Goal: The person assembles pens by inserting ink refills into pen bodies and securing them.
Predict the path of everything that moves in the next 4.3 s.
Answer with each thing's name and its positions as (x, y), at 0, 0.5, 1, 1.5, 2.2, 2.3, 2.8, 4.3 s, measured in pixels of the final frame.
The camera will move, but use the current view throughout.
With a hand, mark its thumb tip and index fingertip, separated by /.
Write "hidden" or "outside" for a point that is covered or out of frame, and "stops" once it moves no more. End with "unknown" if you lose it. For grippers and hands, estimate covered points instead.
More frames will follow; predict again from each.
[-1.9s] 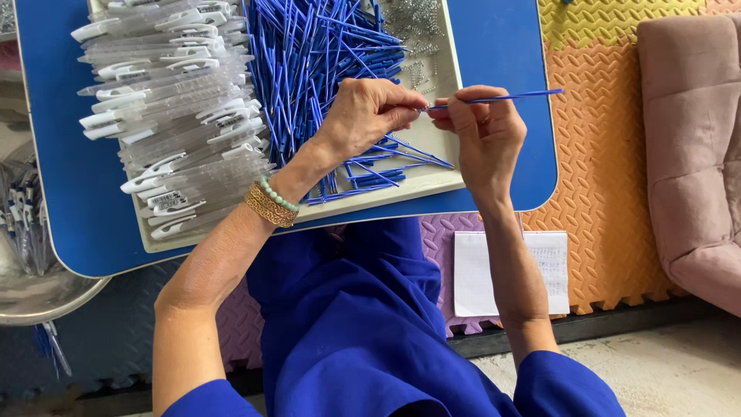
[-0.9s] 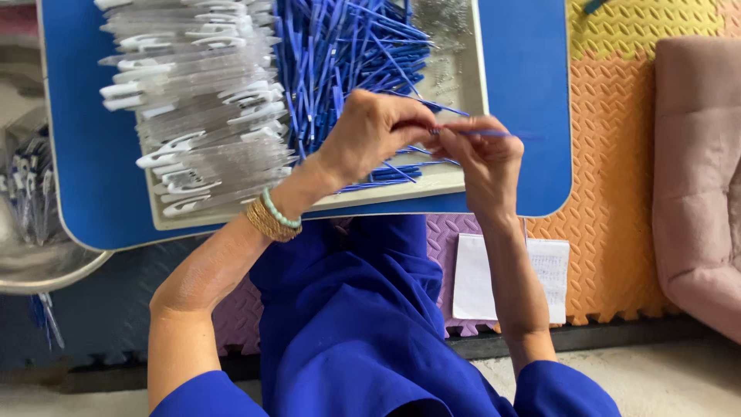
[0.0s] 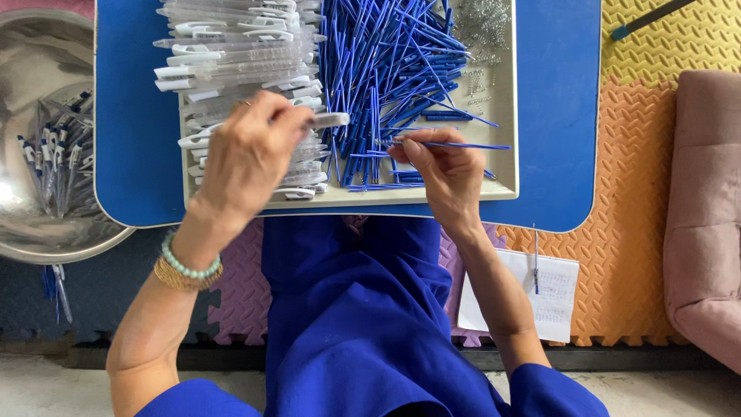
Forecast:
thin blue ink refill: (449, 145) (471, 147) hidden hidden hidden hidden hidden hidden
clear pen barrel with white clip: (295, 123) (346, 152) (360, 160) (370, 166) (375, 169) (379, 173) (385, 183) (376, 183)
dark blue pen plunger: (410, 176) (410, 176) (410, 176) (424, 174) (408, 192) (408, 196) (468, 138) (437, 164)
left hand: (300, 128)/(305, 120) (351, 151)/(354, 147) (369, 163)/(378, 150) (375, 171)/(384, 160) (395, 179)/(393, 175) (399, 186)/(399, 177) (400, 197)/(412, 163) (385, 194)/(395, 171)
right hand: (403, 145)/(404, 138) (421, 148)/(423, 138) (413, 176)/(412, 158) (429, 180)/(422, 165) (405, 205)/(405, 184) (404, 213)/(403, 184) (471, 131)/(465, 114) (430, 161)/(436, 155)

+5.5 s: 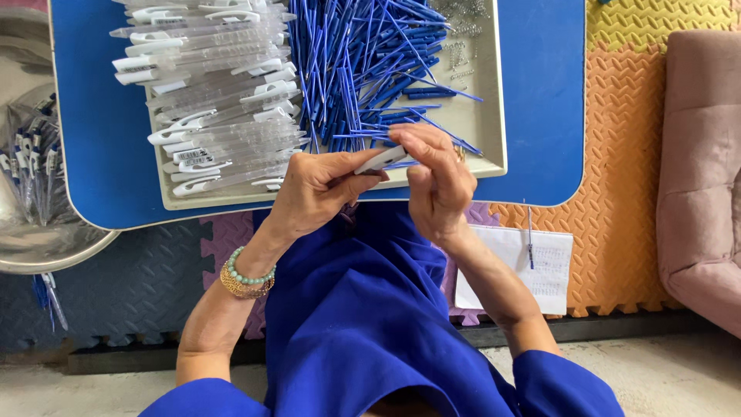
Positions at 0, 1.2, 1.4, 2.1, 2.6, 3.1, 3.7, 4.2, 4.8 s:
clear pen barrel with white clip: (364, 168) (344, 171) (349, 173) (351, 174) (355, 174) (357, 169) (361, 174) (357, 177) (354, 179)
dark blue pen plunger: (408, 147) (410, 139) (409, 144) (412, 147) (412, 150) (394, 149) (431, 152) (417, 150) (412, 149)
left hand: (378, 183)/(384, 154) (353, 183)/(362, 158) (357, 185)/(365, 162) (364, 185)/(371, 159) (367, 183)/(374, 159) (371, 185)/(377, 159) (372, 188)/(382, 165) (368, 190)/(377, 166) (365, 188)/(382, 155)
right hand: (411, 166)/(401, 138) (443, 114)/(437, 127) (438, 115)/(431, 126) (418, 140)/(422, 130) (404, 144)/(414, 139) (394, 163)/(395, 142) (467, 133)/(450, 145) (450, 131)/(449, 136) (432, 140)/(420, 130)

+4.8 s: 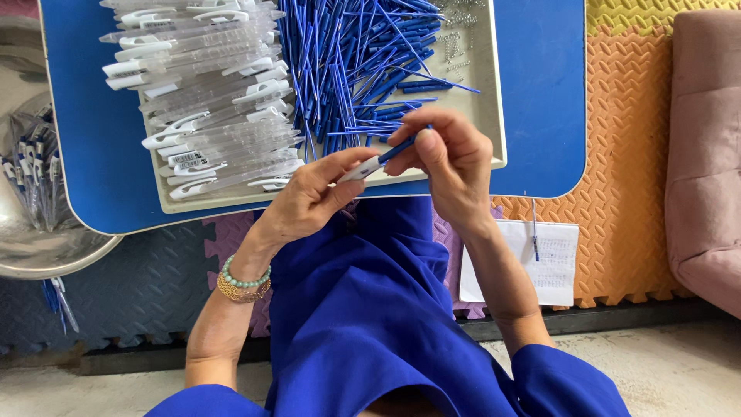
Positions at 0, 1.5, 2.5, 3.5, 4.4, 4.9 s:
dark blue pen plunger: (405, 144) (420, 152) (413, 151) (391, 163) (385, 164) (378, 169)
left hand: (360, 185)/(376, 151) (362, 189)/(379, 164) (360, 191)/(373, 161) (364, 191)/(373, 164) (368, 187)/(370, 170) (370, 186)/(373, 170)
right hand: (425, 134)/(413, 124) (436, 140)/(444, 139) (431, 139)/(432, 137) (387, 156)/(390, 152) (388, 160)/(395, 150) (390, 183)/(381, 154)

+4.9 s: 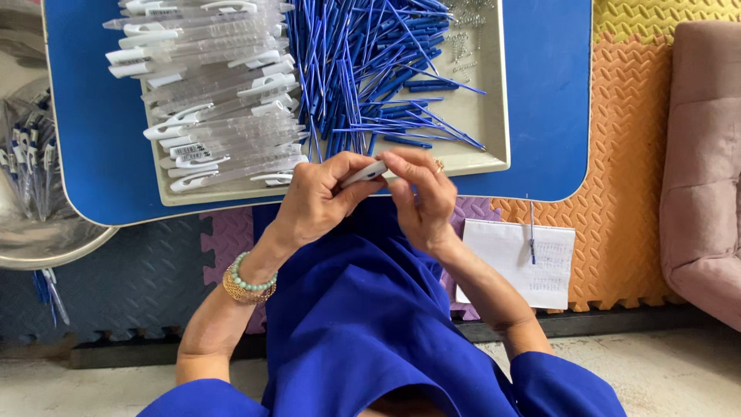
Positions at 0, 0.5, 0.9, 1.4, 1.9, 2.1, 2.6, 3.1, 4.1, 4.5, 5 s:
clear pen barrel with white clip: (355, 177) (370, 175) (371, 175) (373, 177) (372, 175) (375, 175) (373, 173) (370, 168) hidden hidden hidden
dark blue pen plunger: (386, 166) (397, 156) (400, 157) (401, 164) (400, 159) (400, 162) (395, 155) (395, 145) hidden hidden hidden
thin blue ink refill: hidden hidden hidden hidden hidden hidden hidden hidden (482, 82) (561, 68) (582, 87)
left hand: (376, 183)/(379, 166) (372, 181)/(387, 162) (370, 177)/(390, 163) (381, 187)/(387, 160) (374, 177)/(389, 162) (376, 181)/(389, 162) (372, 176)/(389, 162) (366, 169)/(384, 165) (31, 70)/(57, 129) (457, 66)/(467, 68) (489, 94)/(486, 86)
right hand: (397, 180)/(388, 150) (404, 154)/(397, 143) (401, 151)/(402, 147) (396, 158)/(403, 150) (403, 152)/(398, 151) (397, 154)/(398, 158) (402, 166)/(391, 140) (415, 160)/(400, 129) (490, 98)/(486, 90) (528, 88)/(538, 80) (551, 86)/(564, 82)

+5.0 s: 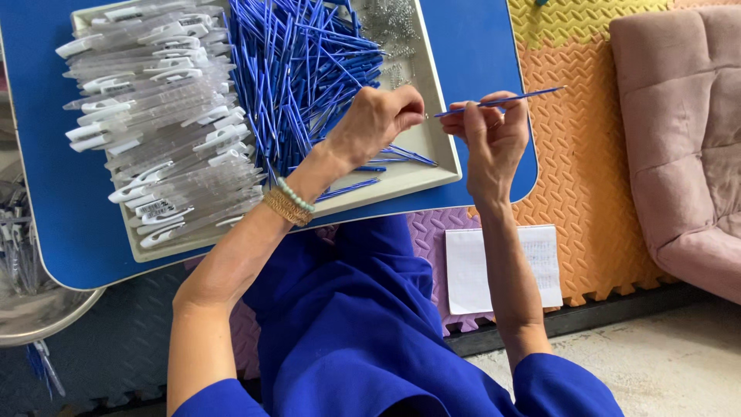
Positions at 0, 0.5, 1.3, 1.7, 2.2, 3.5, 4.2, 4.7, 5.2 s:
thin blue ink refill: (498, 102) (460, 111) (433, 145) (428, 143) (392, 155) (376, 189) (363, 199) (321, 207) hidden
small metal spring: (425, 116) (407, 118) (385, 134) (385, 150) (353, 165) (321, 183) hidden hidden hidden
clear pen barrel with white clip: hidden hidden hidden hidden hidden (238, 156) (290, 201) (309, 224) (310, 216)
left hand: (425, 117)/(421, 111) (407, 121)/(413, 113) (383, 132)/(393, 126) (380, 155)/(382, 142) (205, 183)/(202, 165) (208, 145)/(201, 138) (280, 206)/(283, 202) (321, 229)/(316, 206) (312, 221)/(314, 198)
right hand: (471, 104)/(482, 99) (450, 117)/(453, 109) (437, 145)/(431, 129) (445, 133)/(420, 134) (412, 145)/(394, 145) (381, 193)/(356, 183) (345, 201)/(327, 191) (371, 185)/(366, 153) (377, 179)/(379, 171)

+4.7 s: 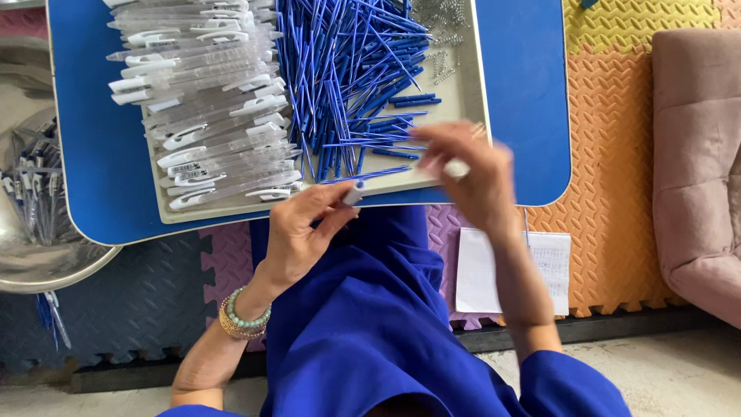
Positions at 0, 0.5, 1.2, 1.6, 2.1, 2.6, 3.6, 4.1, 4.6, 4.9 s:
clear pen barrel with white clip: (345, 202) (344, 194) (350, 201) (353, 201) (354, 181) (361, 169) (351, 174) stops
dark blue pen plunger: (395, 153) (402, 161) (406, 163) (391, 171) (396, 146) (408, 126) (406, 131) (404, 134) (405, 135) (413, 133)
left hand: (356, 208)/(355, 184) (346, 199)/(350, 176) (359, 205)/(363, 183) (360, 211)/(366, 184) (361, 197)/(372, 151) (361, 176)/(383, 137) (366, 185)/(377, 146) stops
right hand: (412, 169)/(412, 135) (408, 166)/(412, 159) (417, 157)/(409, 148) (396, 166)/(391, 157) (395, 154)/(384, 132) (401, 129)/(396, 98) (399, 127)/(398, 113) (389, 135)/(395, 124) (382, 136)/(390, 127) (401, 125)/(406, 120)

